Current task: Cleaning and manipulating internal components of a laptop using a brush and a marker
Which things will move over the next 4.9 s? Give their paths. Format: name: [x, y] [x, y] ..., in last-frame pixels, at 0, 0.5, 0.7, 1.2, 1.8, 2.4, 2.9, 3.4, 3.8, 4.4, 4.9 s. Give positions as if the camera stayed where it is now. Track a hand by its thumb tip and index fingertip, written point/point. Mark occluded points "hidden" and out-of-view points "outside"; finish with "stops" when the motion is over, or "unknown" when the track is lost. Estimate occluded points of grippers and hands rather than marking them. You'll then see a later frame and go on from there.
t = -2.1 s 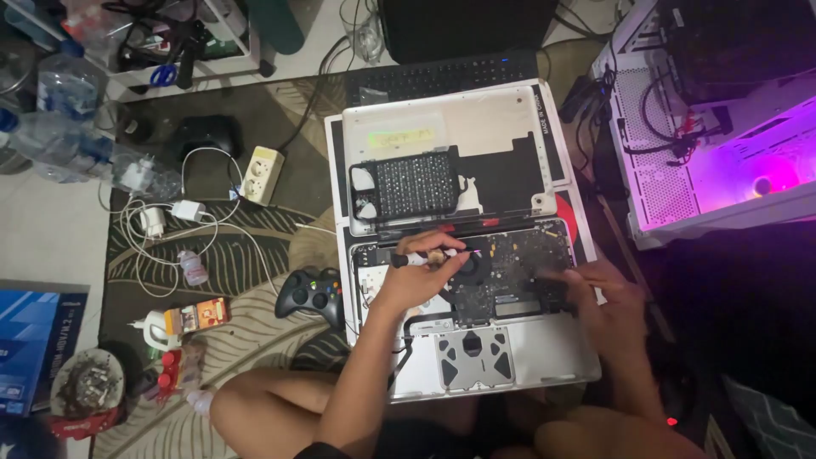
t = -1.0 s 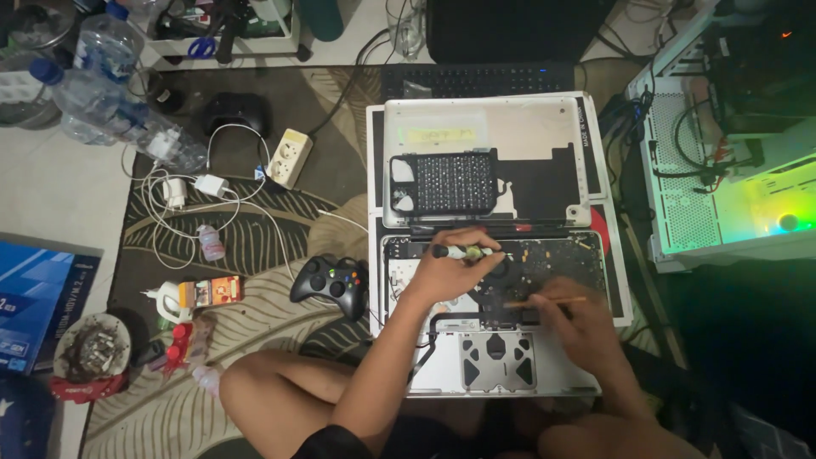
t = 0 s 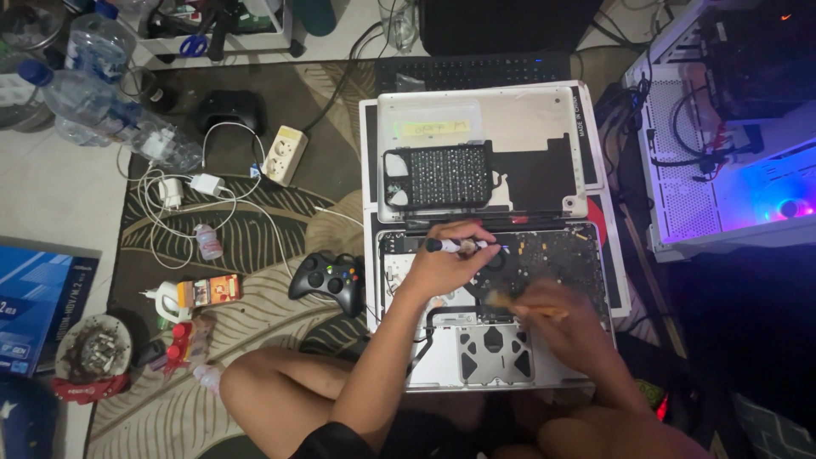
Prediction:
small orange-handled brush: [525, 306] [539, 307] [539, 304] [561, 298] [593, 298] [625, 303] [631, 298] [626, 294] [604, 306] [617, 295] [626, 291]
right hand: [519, 310]/[516, 315] [528, 306]/[527, 313] [528, 305]/[527, 310] [553, 293]/[552, 300] [583, 293]/[583, 303] [617, 292]/[610, 305] [618, 287]/[605, 298] [615, 279]/[609, 292] [608, 287]/[597, 301] [621, 278]/[598, 294] [615, 277]/[601, 293]

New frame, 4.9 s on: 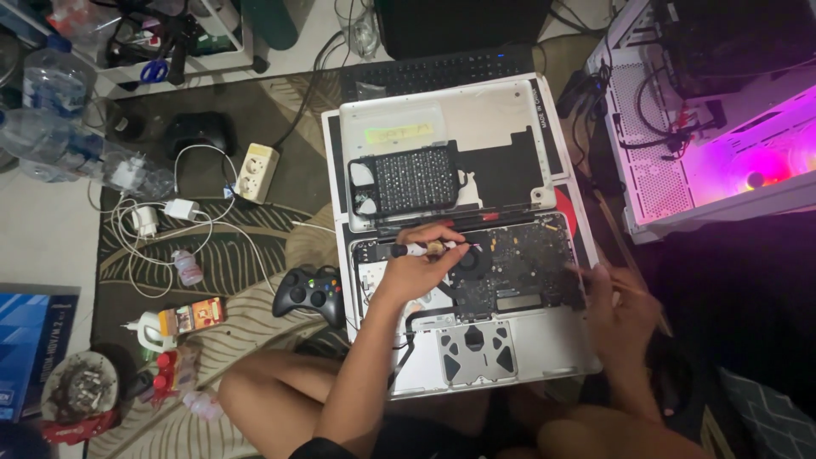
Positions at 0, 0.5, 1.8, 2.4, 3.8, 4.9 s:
small orange-handled brush: [604, 279] [615, 284] [597, 281] [590, 281] [543, 259] [522, 265]
white marker with black cap: [427, 249] [427, 248] [427, 248] [426, 249] [451, 233] [439, 247]
left hand: [460, 248]/[459, 241] [461, 245]/[461, 240] [459, 247]/[460, 241] [461, 247]/[463, 240] [482, 247]/[483, 237] [474, 242]/[473, 239]
right hand: [592, 266]/[581, 283] [607, 267]/[598, 281] [591, 276]/[580, 287] [587, 272]/[576, 288] [527, 261]/[536, 266] [518, 264]/[515, 265]

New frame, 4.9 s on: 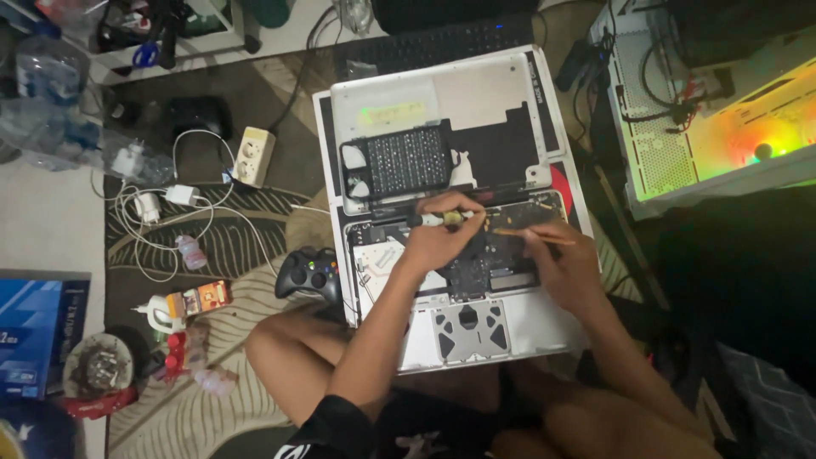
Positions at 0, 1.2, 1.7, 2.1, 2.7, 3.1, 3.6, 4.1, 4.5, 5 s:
small orange-handled brush: [529, 236] [550, 232] [574, 224] [587, 218] [601, 246] [611, 260] [604, 265] [597, 258] [594, 274] [581, 268]
right hand: [525, 235]/[522, 236] [547, 225]/[542, 239] [577, 214]/[561, 230] [585, 212]/[584, 218] [592, 227]/[590, 240] [610, 254]/[601, 252] [602, 253]/[592, 264] [585, 256]/[574, 245] [586, 262]/[584, 277] [569, 255]/[565, 270]

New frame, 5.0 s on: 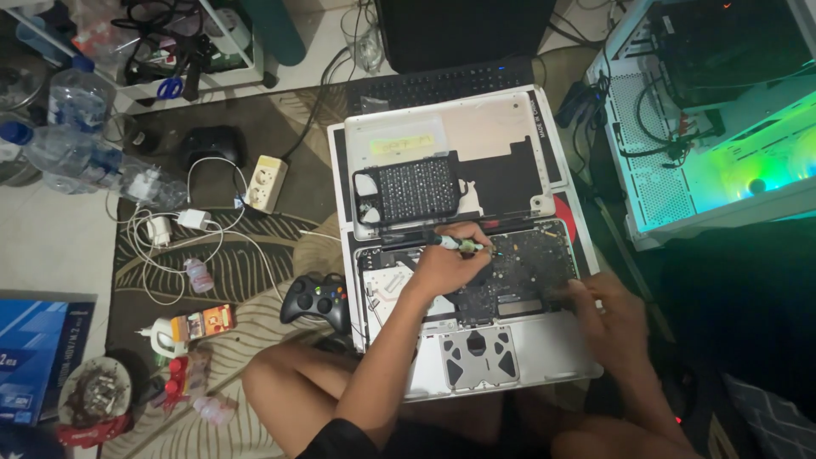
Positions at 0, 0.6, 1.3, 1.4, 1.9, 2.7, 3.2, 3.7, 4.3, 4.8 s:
small orange-handled brush: [581, 298] [573, 280] [573, 295] [582, 279] [575, 285] [560, 288] [542, 295] [537, 302] [520, 316] [489, 313]
right hand: [570, 286]/[566, 301] [560, 274]/[557, 284] [568, 279]/[564, 294] [573, 273]/[567, 282] [572, 278]/[569, 292] [548, 286]/[551, 303] [530, 296]/[531, 302] [523, 300]/[523, 307] [509, 313]/[512, 311] [481, 321]/[478, 317]

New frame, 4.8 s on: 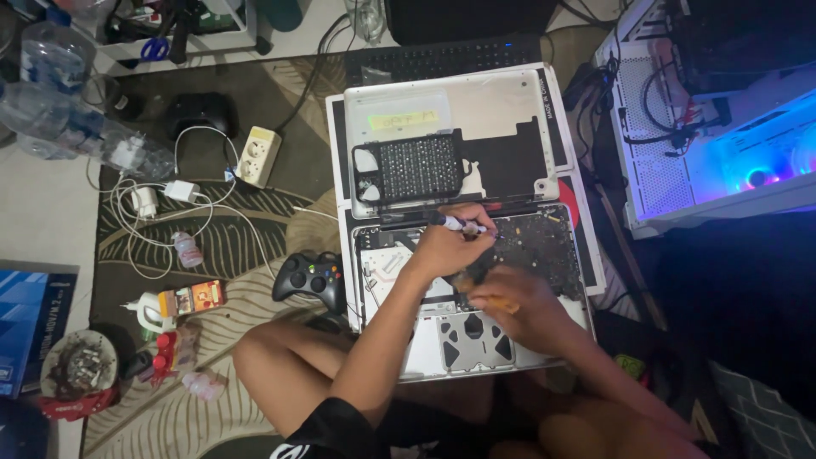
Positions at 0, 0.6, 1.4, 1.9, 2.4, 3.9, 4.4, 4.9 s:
small orange-handled brush: [487, 296] [490, 298] [503, 285] [481, 302] [477, 304] [496, 302] [515, 284] [528, 279]
right hand: [479, 303]/[476, 299] [483, 301]/[475, 302] [501, 290]/[482, 283] [480, 310]/[461, 299] [477, 316]/[457, 300] [483, 302]/[476, 307] [501, 284]/[502, 292] [515, 275]/[518, 295]

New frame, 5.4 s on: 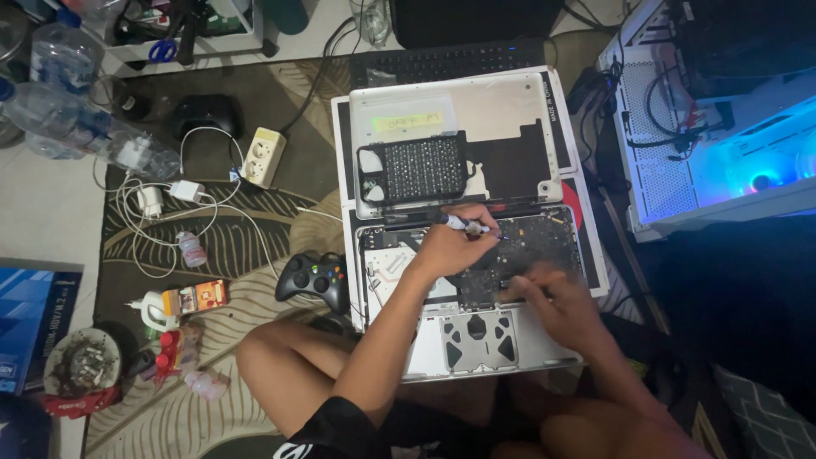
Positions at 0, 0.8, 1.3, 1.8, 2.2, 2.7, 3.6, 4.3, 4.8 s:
small orange-handled brush: [529, 292] [528, 283] [532, 274] [534, 267] [533, 276] [525, 287] [536, 264] [535, 278] [529, 280]
right hand: [517, 279]/[514, 292] [514, 277]/[519, 294] [515, 274]/[519, 284] [518, 267]/[518, 274] [518, 270]/[522, 282] [506, 285]/[508, 299] [522, 266]/[524, 270] [521, 274]/[514, 291] [516, 281]/[516, 289]

